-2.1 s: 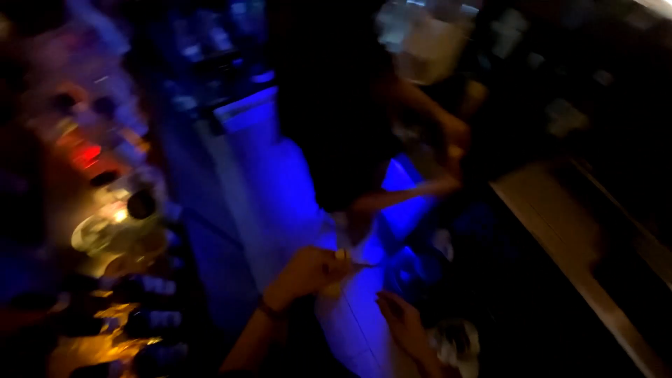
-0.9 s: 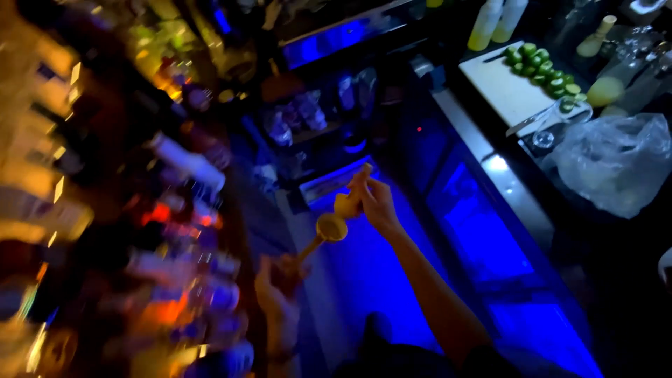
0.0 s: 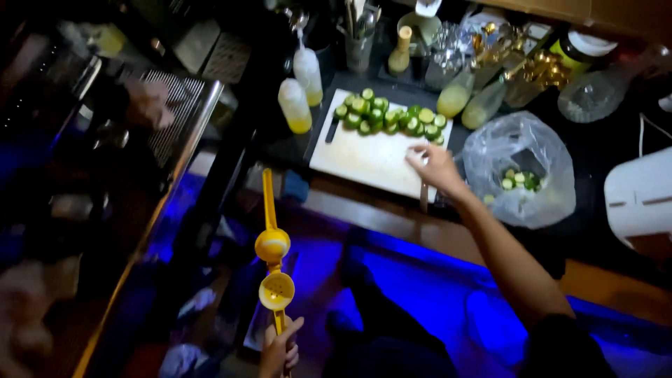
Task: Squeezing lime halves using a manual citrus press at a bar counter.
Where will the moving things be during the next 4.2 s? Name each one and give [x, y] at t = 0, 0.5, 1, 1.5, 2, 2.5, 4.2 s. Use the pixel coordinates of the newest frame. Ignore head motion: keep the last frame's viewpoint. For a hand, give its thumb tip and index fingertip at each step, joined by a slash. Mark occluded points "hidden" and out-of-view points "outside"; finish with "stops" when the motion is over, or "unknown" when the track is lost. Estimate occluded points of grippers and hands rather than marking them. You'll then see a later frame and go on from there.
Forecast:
yellow citrus press: [275, 268] [294, 209] [341, 201] [320, 220] [402, 205] [398, 191] [389, 182]
lime half: [439, 121] [399, 161] [312, 217] hidden hidden hidden hidden
left hand: [298, 319]/[286, 327] [303, 264]/[291, 272] [320, 262]/[316, 257] [288, 225]/[308, 251] [403, 234]/[399, 236] [401, 216]/[394, 234] [362, 219]/[362, 227]
right hand: [405, 159]/[408, 151] [385, 184]/[390, 174] [327, 220]/[330, 205] [389, 223]/[355, 222] [373, 266]/[386, 247] [369, 252]/[363, 276] [397, 227]/[403, 238]

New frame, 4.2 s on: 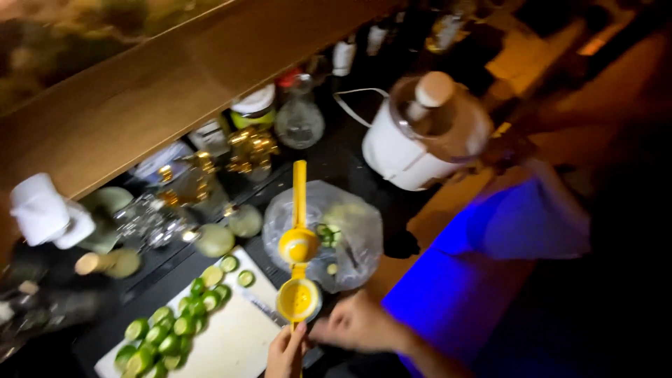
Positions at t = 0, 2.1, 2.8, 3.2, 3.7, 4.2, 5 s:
lime half: [246, 278] hidden [305, 285] [301, 278] hidden hidden [301, 277]
left hand: [299, 327]/[305, 333] [294, 297]/[293, 282] [286, 231]/[286, 232] [273, 228]/[293, 227] [288, 309]/[298, 311] [309, 295]/[318, 317] [305, 310]/[311, 338]
right hand: [319, 335]/[334, 335] [310, 373]/[311, 370] [306, 364]/[309, 371] [314, 351]/[310, 358] [319, 331]/[300, 322] [304, 355]/[303, 341] [306, 263]/[307, 256]

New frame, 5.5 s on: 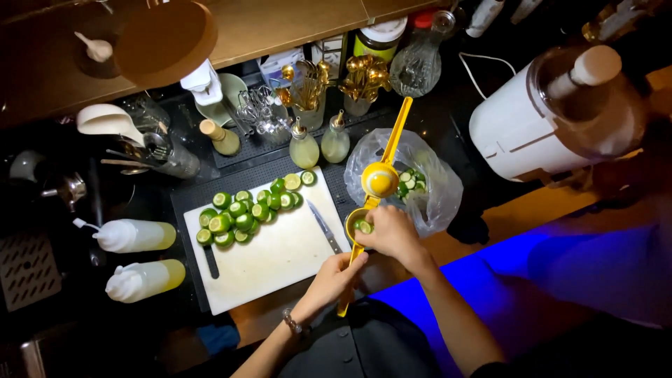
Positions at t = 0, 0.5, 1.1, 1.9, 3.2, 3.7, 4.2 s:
yellow citrus press: [372, 203] [377, 204] [373, 198] [375, 200] [369, 215] [361, 222] [365, 225]
lime half: [292, 182] [292, 182] [337, 194] [367, 224] hidden hidden hidden
left hand: [364, 256]/[360, 274] [335, 214]/[327, 226] [338, 203]/[341, 192] [343, 221]/[360, 201] [319, 253]/[317, 244] [210, 329]/[195, 344] [243, 323]/[227, 315]
right hand: [358, 234]/[371, 225] [401, 234]/[400, 235] [347, 274]/[360, 282] [349, 279]/[361, 282] [371, 277]/[359, 254] [369, 282]/[344, 270] [356, 286]/[351, 281]

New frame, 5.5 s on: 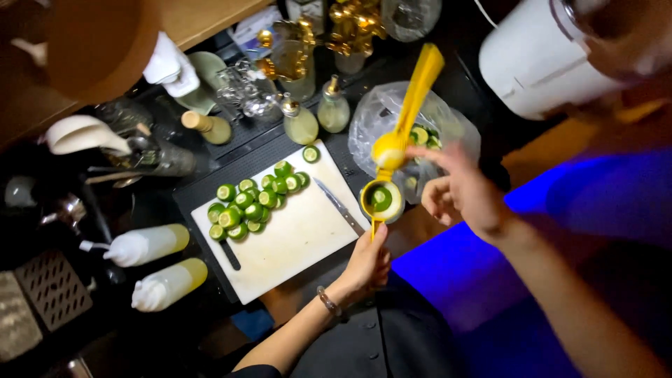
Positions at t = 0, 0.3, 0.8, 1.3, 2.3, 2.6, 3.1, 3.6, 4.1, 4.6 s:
yellow citrus press: [384, 175] [378, 173] [376, 180] [375, 179] [375, 178] [375, 178] [368, 179] [364, 206] [365, 202] [378, 201]
lime half: [311, 153] [311, 153] [311, 153] [307, 160] [371, 205] [371, 205] [371, 205] hidden hidden hidden
left hand: [383, 226]/[388, 234] [378, 225]/[387, 232] [342, 212]/[344, 220] [311, 166]/[299, 156] [325, 201]/[328, 183] [297, 233]/[290, 219] [240, 323]/[231, 329] [348, 236]/[373, 242] [378, 223]/[378, 237] [391, 219]/[395, 233]
right hand: [436, 178]/[402, 177] [375, 210]/[386, 202] [404, 190]/[422, 166] [359, 272]/[372, 278] [391, 201]/[392, 199] [400, 161]/[400, 163] [377, 89]/[366, 86] [348, 310]/[352, 278] [382, 278]/[399, 258] [369, 278]/[374, 281]

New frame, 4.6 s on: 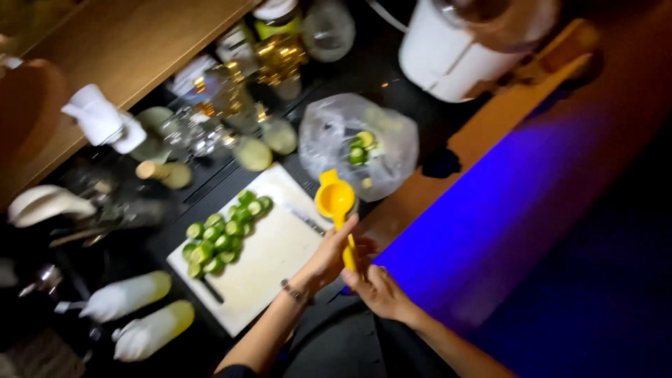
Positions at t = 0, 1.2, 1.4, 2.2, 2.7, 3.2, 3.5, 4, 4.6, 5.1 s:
yellow citrus press: [336, 202] [318, 175] [318, 176] [323, 182] [321, 185] [321, 185] [321, 185] [319, 191] [329, 203] [315, 213]
lime half: hidden hidden hidden hidden hidden [316, 211] [322, 209] [331, 208] hidden hidden
left hand: [351, 215]/[360, 228] [327, 219]/[339, 229] [332, 223]/[338, 235] [340, 230]/[347, 241] [247, 218]/[233, 201] [318, 221]/[307, 195] [333, 224]/[337, 208] [304, 227]/[343, 235] [346, 224]/[353, 231] [338, 242]/[318, 247]
right hand: [343, 275]/[351, 278] [313, 201]/[314, 193] [316, 212]/[334, 198] [320, 217]/[332, 202] [348, 196]/[358, 169] [356, 217]/[362, 197] [337, 189]/[347, 169] [348, 108]/[321, 119] [332, 278]/[329, 268] [305, 283]/[311, 286]

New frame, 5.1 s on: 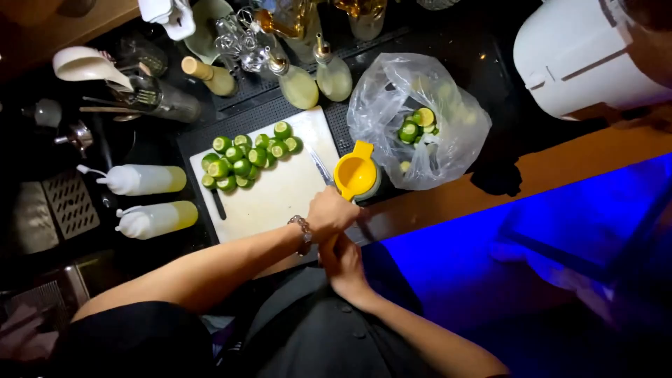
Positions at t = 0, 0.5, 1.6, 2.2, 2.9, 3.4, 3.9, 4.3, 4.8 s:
yellow citrus press: [355, 176] [371, 171] [355, 140] [355, 140] [353, 160] [362, 166] [358, 164] [367, 137] [368, 139]
lime half: hidden hidden hidden hidden hidden hidden hidden [366, 165] [381, 156]
left hand: [366, 214]/[344, 211] [361, 180]/[367, 212] [285, 161]/[279, 140] [361, 169]/[356, 168] [333, 176]/[369, 202] [377, 200]/[372, 212] [377, 194]/[359, 212] [365, 199]/[368, 211] [318, 160]/[312, 153]
right hand: [320, 240]/[324, 244] [351, 241]/[359, 258] [397, 153]/[425, 130] [399, 164]/[407, 164] [435, 99]/[411, 112] [348, 244]/[343, 244] [338, 235]/[351, 244] [386, 125]/[372, 125] [368, 157]/[387, 147]

